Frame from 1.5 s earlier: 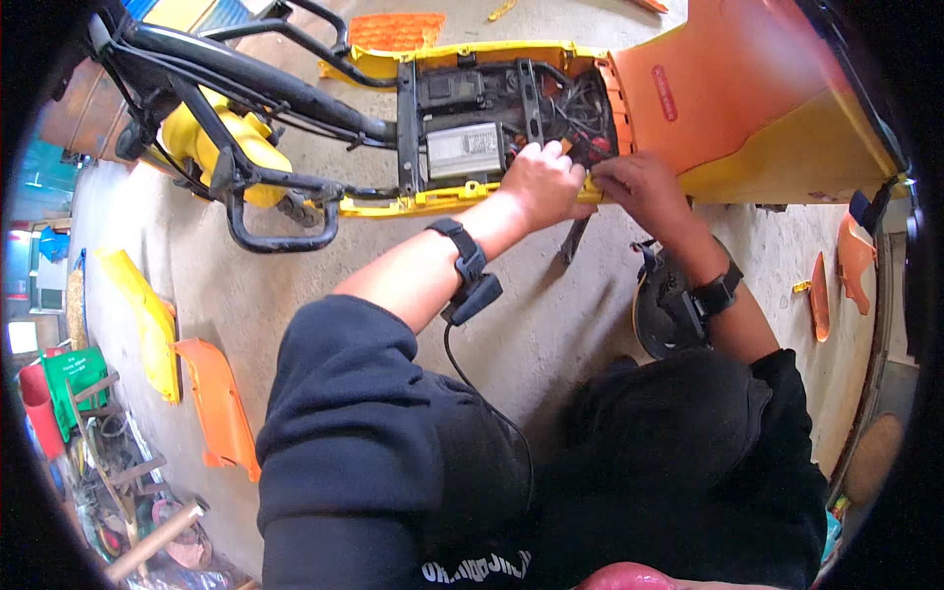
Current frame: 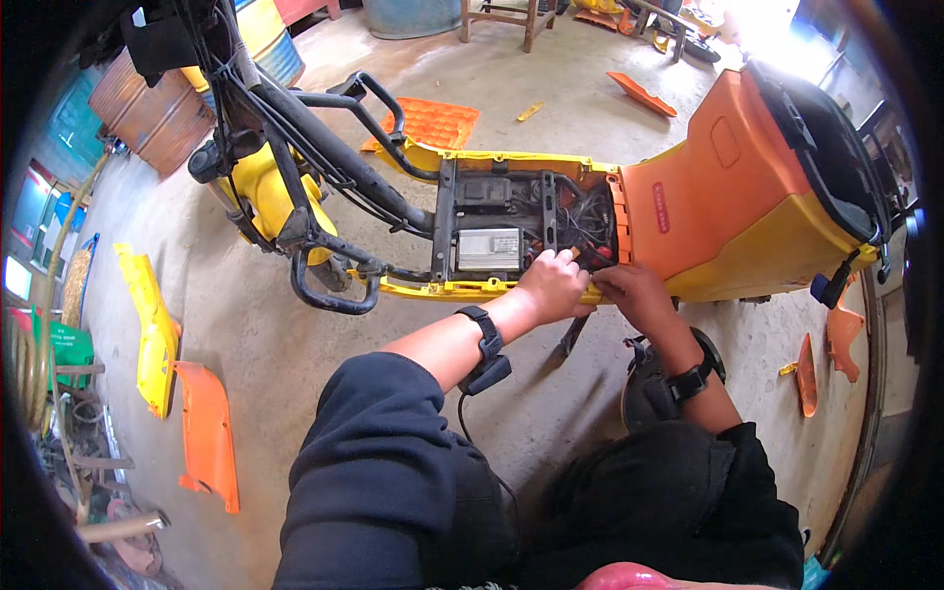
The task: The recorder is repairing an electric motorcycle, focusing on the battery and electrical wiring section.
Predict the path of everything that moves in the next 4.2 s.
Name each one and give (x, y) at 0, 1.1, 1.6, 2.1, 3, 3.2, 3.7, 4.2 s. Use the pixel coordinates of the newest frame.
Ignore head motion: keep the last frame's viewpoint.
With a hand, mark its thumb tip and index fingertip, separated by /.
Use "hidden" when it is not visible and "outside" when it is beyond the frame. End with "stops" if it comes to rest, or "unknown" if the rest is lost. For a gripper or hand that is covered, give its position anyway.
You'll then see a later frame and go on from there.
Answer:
black-lined yellow helmet: (664, 386) (664, 386) (664, 386) (664, 386) (676, 394) (678, 399) (676, 392) (662, 382)
left hand: (587, 310)/(571, 284) (588, 309)/(573, 282) (590, 307)/(575, 282) (587, 303)/(573, 276) (480, 201)/(469, 220) (554, 222)/(535, 233) (463, 117)/(470, 100) (112, 285)/(138, 324)
right hand: (602, 289)/(599, 280) (606, 285)/(605, 278) (605, 285)/(605, 279) (603, 281)/(603, 273) (693, 396)/(697, 388) (658, 403)/(662, 380) (662, 401)/(673, 380) (670, 383)/(666, 381)

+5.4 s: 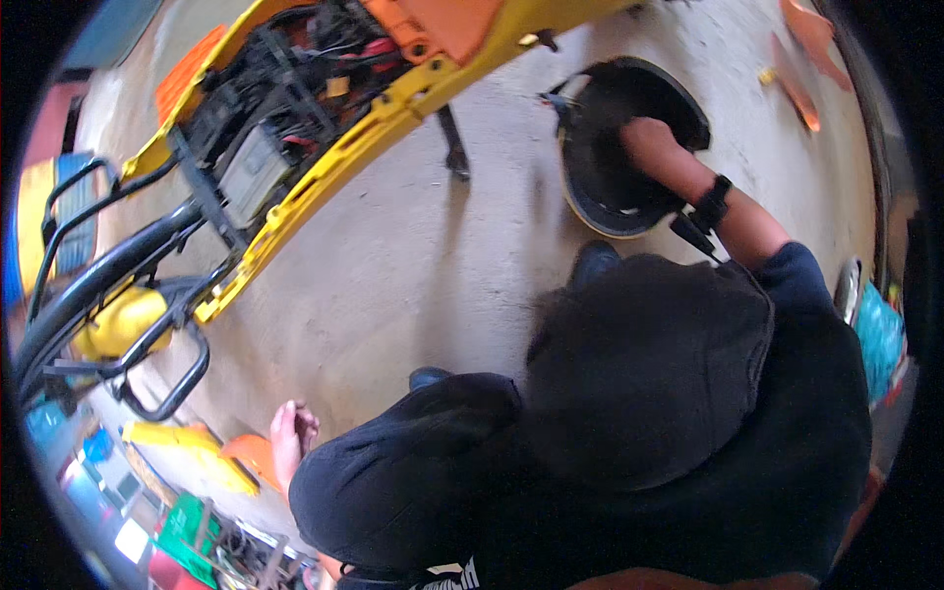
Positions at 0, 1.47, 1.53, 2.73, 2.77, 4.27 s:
long yellow side trim panel: (313, 192) (300, 206) (302, 207) (285, 232) (283, 232) (281, 238)
left hand: (288, 401)/(301, 403) (272, 235)/(270, 214) (270, 237)/(274, 214) (216, 270)/(196, 295) (213, 272)/(195, 295) (217, 316)/(191, 297)
right hand: (632, 146)/(631, 144) (286, 208)/(284, 194) (289, 207)/(287, 194) (309, 217)/(298, 208) stops

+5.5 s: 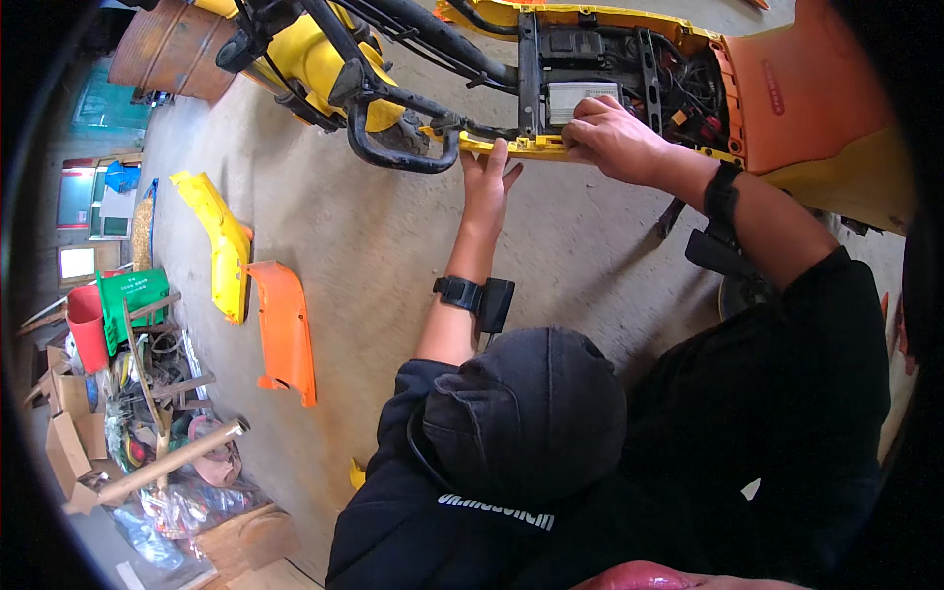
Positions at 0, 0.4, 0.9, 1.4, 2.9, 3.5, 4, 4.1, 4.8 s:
long yellow side trim panel: (555, 150) (554, 151) (565, 151) (559, 152) (583, 151) (600, 153) (598, 150) (597, 151) (586, 157)
left hand: (499, 144)/(482, 132) (523, 156)/(478, 126) (524, 157)/(503, 129) (461, 134)/(427, 116) (443, 143)/(426, 110) (465, 128)/(424, 118) (464, 121)/(408, 122) (469, 124)/(408, 122) (492, 140)/(417, 133)
right hand: (578, 152)/(571, 141) (576, 151)/(571, 142) (581, 152)/(578, 139) (582, 148)/(578, 138) (598, 100)/(598, 95) (683, 56)/(691, 51) (664, 73)/(666, 65) (648, 78)/(647, 70) (624, 91)/(619, 82)

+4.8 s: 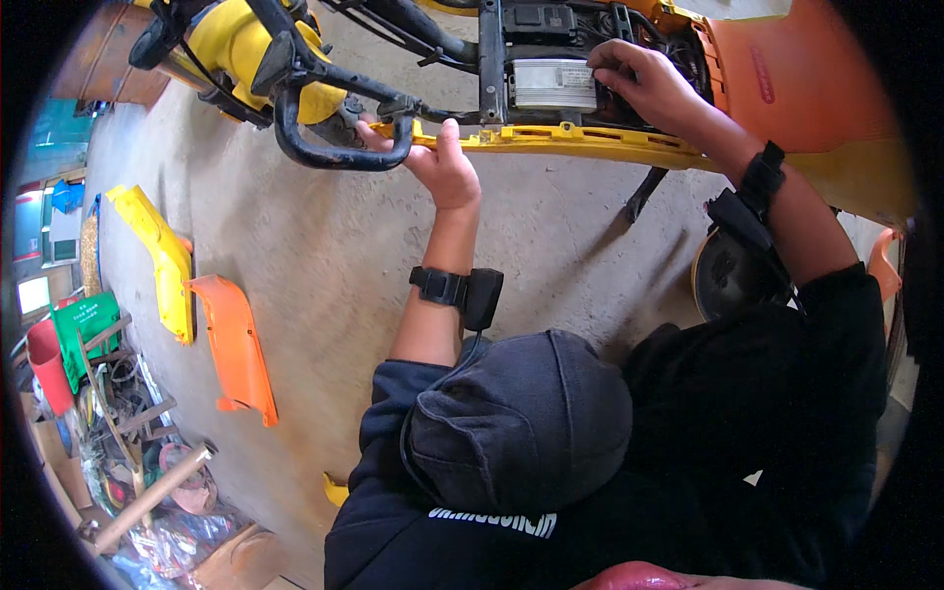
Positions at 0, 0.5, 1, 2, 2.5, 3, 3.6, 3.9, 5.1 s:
left hand: (449, 124)/(362, 119) (457, 119)/(405, 110) (452, 122)/(394, 116) (456, 123)/(395, 120) (468, 117)/(406, 117) (388, 142)/(405, 111) (375, 127)/(405, 112) (327, 145)/(345, 137) (355, 128)/(383, 115)
right hand: (600, 69)/(595, 60) (620, 75)/(617, 64) (665, 51)/(671, 47) (672, 41)/(676, 44) (631, 89)/(638, 82) (613, 105)/(621, 95) (614, 106)/(625, 96) (610, 105)/(619, 94) (606, 109)/(615, 101)

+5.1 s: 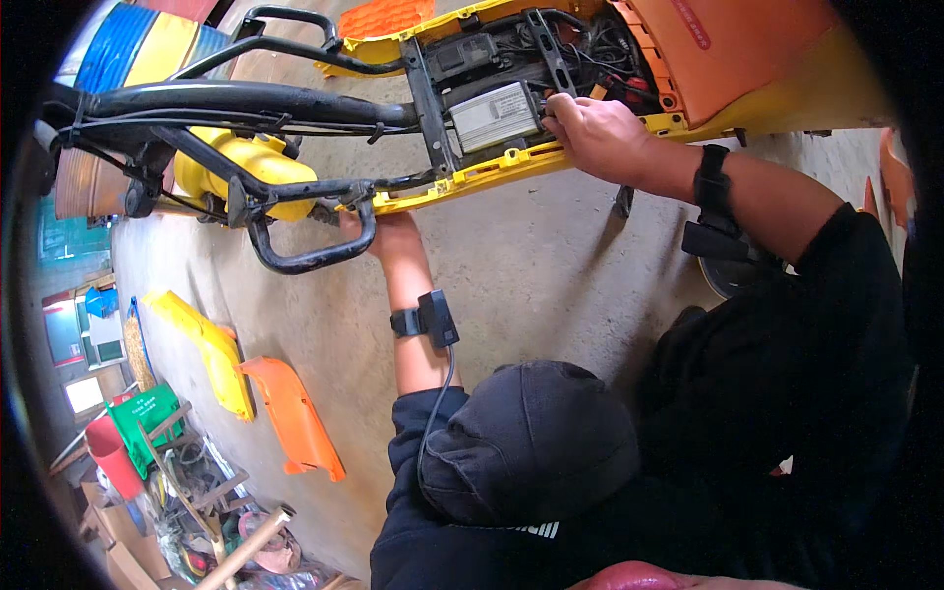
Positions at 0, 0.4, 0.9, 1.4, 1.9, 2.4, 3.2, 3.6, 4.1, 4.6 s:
long yellow side trim panel: (512, 167) (513, 169) (515, 171) (517, 173) (515, 175) (518, 184) (522, 199) (521, 193) (518, 195) (519, 202)
left hand: (344, 206)/(366, 187) (356, 197)/(374, 183) (397, 208)/(334, 197) (365, 205)/(347, 189) (365, 204)/(351, 194) (366, 207)/(364, 222) (355, 267)/(334, 256) (345, 266)/(331, 249) (343, 268)/(358, 220) (338, 278)/(343, 232)

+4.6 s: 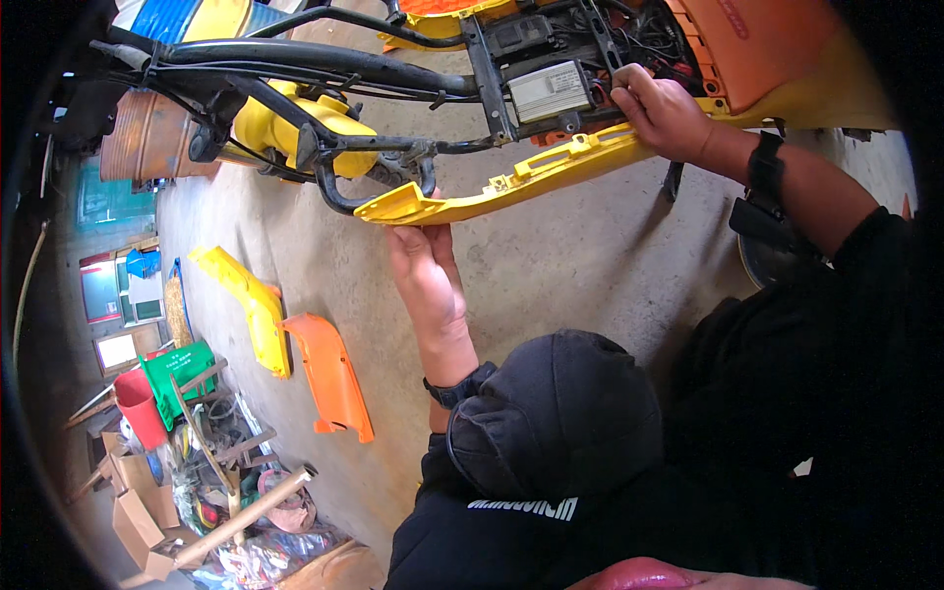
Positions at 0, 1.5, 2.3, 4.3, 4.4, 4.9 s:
long yellow side trim panel: (568, 162) (568, 149) (565, 147) (562, 141) stops
left hand: (394, 226)/(400, 188) (387, 184)/(395, 164) (402, 196)/(418, 164) (423, 184)/(439, 149) (413, 193)/(437, 154) (386, 194)/(372, 213)
right hand: (615, 95)/(619, 86) (612, 90)/(618, 80) (609, 94)/(616, 85) (629, 89)/(628, 85) (609, 107)/(613, 106) (603, 98)/(612, 92)

